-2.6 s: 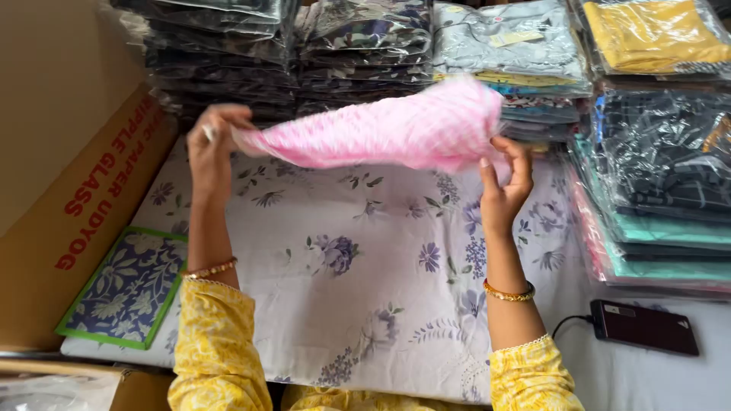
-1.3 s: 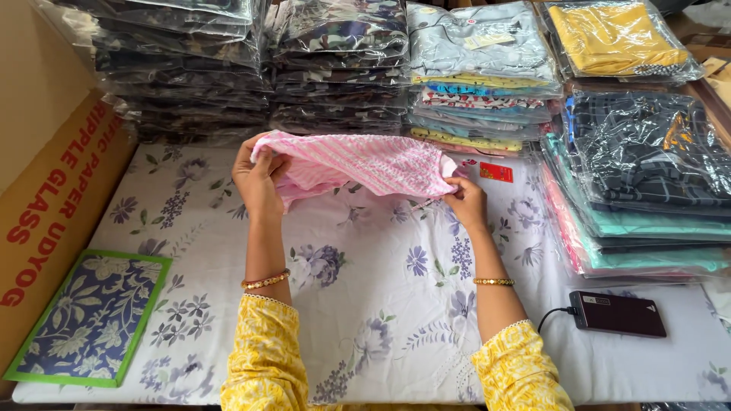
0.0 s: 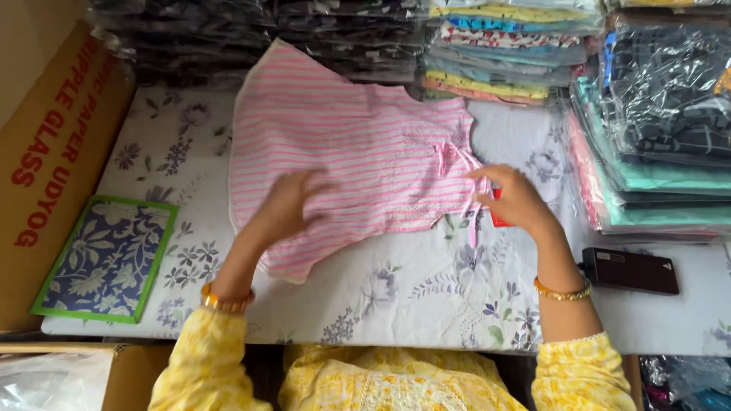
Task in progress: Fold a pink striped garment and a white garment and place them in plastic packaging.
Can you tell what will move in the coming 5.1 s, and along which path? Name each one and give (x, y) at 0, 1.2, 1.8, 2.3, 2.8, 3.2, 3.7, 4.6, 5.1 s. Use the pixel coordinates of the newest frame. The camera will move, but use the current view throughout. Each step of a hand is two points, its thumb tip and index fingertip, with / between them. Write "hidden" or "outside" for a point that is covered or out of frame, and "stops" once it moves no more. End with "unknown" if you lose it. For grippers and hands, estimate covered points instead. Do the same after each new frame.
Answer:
pink striped garment with red tag: (348, 163) (367, 165) (369, 166) (366, 164) (375, 155) (403, 169) (403, 172) (404, 179) (398, 181)
left hand: (327, 217)/(338, 185) (287, 185)/(276, 166) (291, 176)/(283, 173) (321, 191)/(326, 168) (303, 208)/(331, 179) (337, 186)/(351, 145) (332, 107)/(329, 70) (314, 170)/(318, 160) (329, 184)/(332, 174)
right hand: (475, 191)/(470, 171) (489, 183)/(493, 176) (499, 211)/(497, 197) (411, 230)/(403, 187) (475, 198)/(446, 175) (488, 192)/(481, 148) (493, 140)/(489, 125) (519, 141)/(509, 143) (444, 166)/(429, 152)

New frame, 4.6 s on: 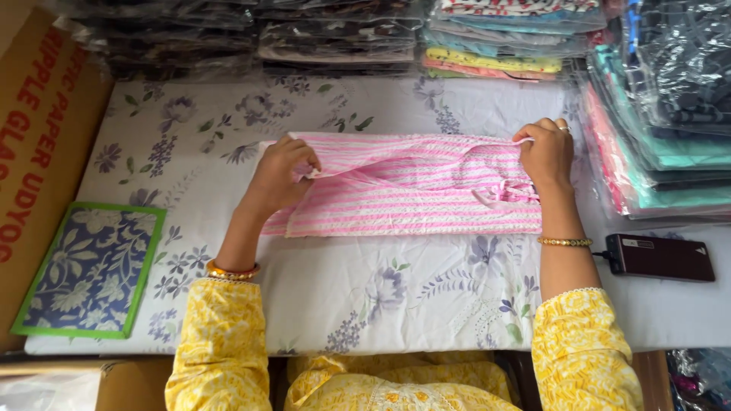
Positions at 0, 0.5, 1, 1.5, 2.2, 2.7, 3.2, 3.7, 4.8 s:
pink striped garment with red tag: (405, 185) (400, 189) (399, 190) (404, 195) (409, 193) (417, 193) (415, 193) (418, 187) (368, 181)
left hand: (310, 180)/(314, 169) (326, 195)/(328, 186) (317, 196)/(320, 182) (310, 197)/(314, 181) (297, 170)/(293, 162) (335, 208)/(331, 167) (317, 216)/(316, 150) (319, 189)/(298, 182) (272, 171)/(260, 149)
right hand: (529, 141)/(518, 143) (449, 171)/(432, 156) (464, 155)/(455, 149) (346, 247)/(331, 201) (329, 257)/(316, 207) (335, 225)/(342, 214) (332, 247)/(320, 207) (337, 244)/(325, 203) (427, 209)/(431, 164)

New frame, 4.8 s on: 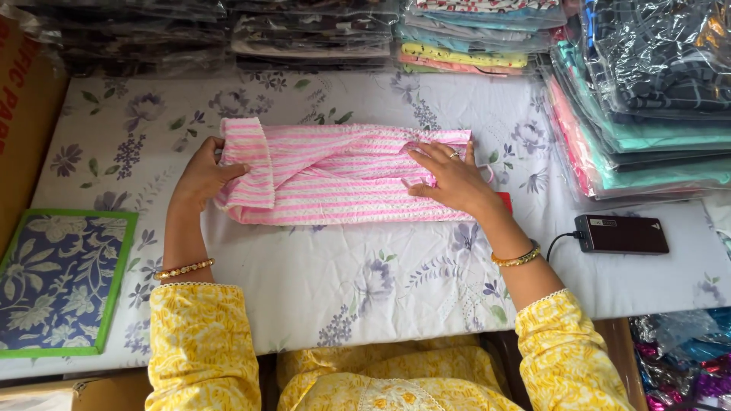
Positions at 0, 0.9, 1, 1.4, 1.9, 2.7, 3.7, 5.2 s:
pink striped garment with red tag: (348, 174) (355, 173) (360, 172) (394, 170) (407, 168) (410, 161) (433, 158) (394, 153)
left hand: (249, 169)/(234, 147) (255, 166)/(238, 141) (269, 161)/(249, 128) (380, 151)/(385, 103) (444, 158)/(448, 108) (445, 146)/(452, 118) (441, 116)/(448, 90) (428, 226)/(442, 174)
right hand: (408, 198)/(409, 154) (400, 197)/(396, 146) (399, 196)/(393, 148) (401, 190)/(394, 155) (451, 159)/(442, 151) (439, 199)/(467, 148) (480, 184)/(507, 136) (470, 186)/(462, 183)

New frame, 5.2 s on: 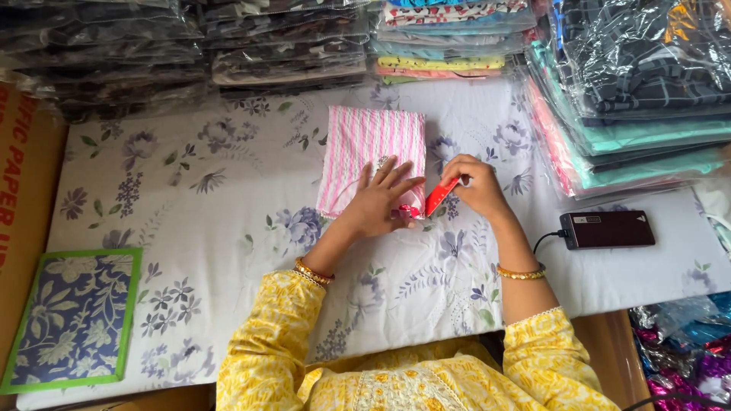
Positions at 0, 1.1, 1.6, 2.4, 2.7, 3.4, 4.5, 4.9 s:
left hand: (413, 231)/(423, 178) (397, 228)/(420, 179) (338, 97)/(328, 86) (338, 111)/(334, 85) (405, 212)/(421, 159) (410, 203)/(418, 164) (409, 190)/(413, 161) (324, 142)/(327, 121)
right hand: (453, 187)/(445, 184) (437, 171)/(432, 155) (414, 105)/(421, 92) (416, 109)/(421, 98) (428, 159)/(427, 150) (459, 152)/(459, 143) (423, 163)/(424, 145) (414, 142)/(425, 121)

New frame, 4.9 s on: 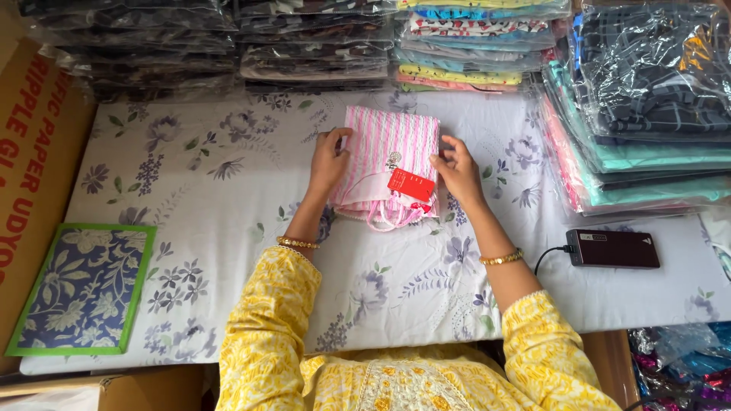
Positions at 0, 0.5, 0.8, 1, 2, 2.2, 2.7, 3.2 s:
left hand: (344, 151)/(349, 131) (344, 122)/(348, 114) (348, 107)/(345, 95) (353, 111)/(344, 93) (357, 119)/(344, 88) (357, 118)/(335, 85) (348, 149)/(339, 126) (351, 168)/(343, 135)
right hand: (431, 158)/(443, 138) (438, 118)/(439, 109) (433, 123)/(438, 108) (432, 127)/(441, 111) (438, 124)/(463, 94) (427, 134)/(440, 111) (425, 134)/(433, 120) (408, 162)/(413, 134)

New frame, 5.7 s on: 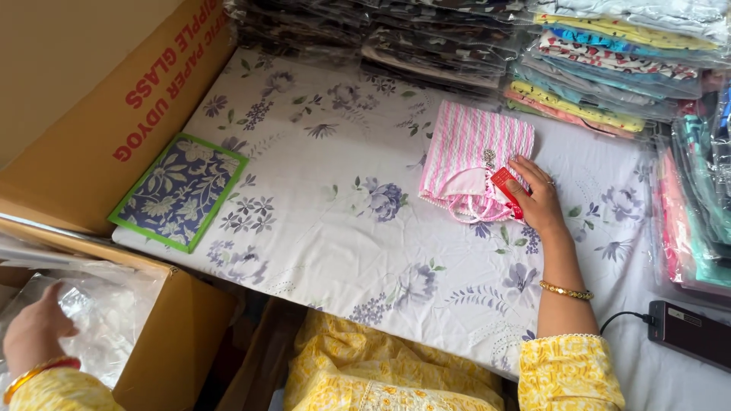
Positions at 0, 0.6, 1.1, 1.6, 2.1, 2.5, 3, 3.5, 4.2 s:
pink striped garment with red tag: (474, 160) (474, 160) (474, 160) (474, 160) (484, 158) (487, 159) (491, 168) (476, 156) (500, 139)
clear plastic bag: (74, 325) (117, 293) (186, 239) (346, 173) (338, 166) (354, 167) (379, 172) (379, 170) (369, 150)
right hand: (507, 180)/(511, 161) (506, 179)/(512, 161) (506, 179)/(512, 161) (506, 180)/(517, 156) (521, 173)/(544, 154) (517, 172)/(540, 152) (515, 186)/(527, 154) (465, 192)/(482, 151) (500, 170)/(514, 139)

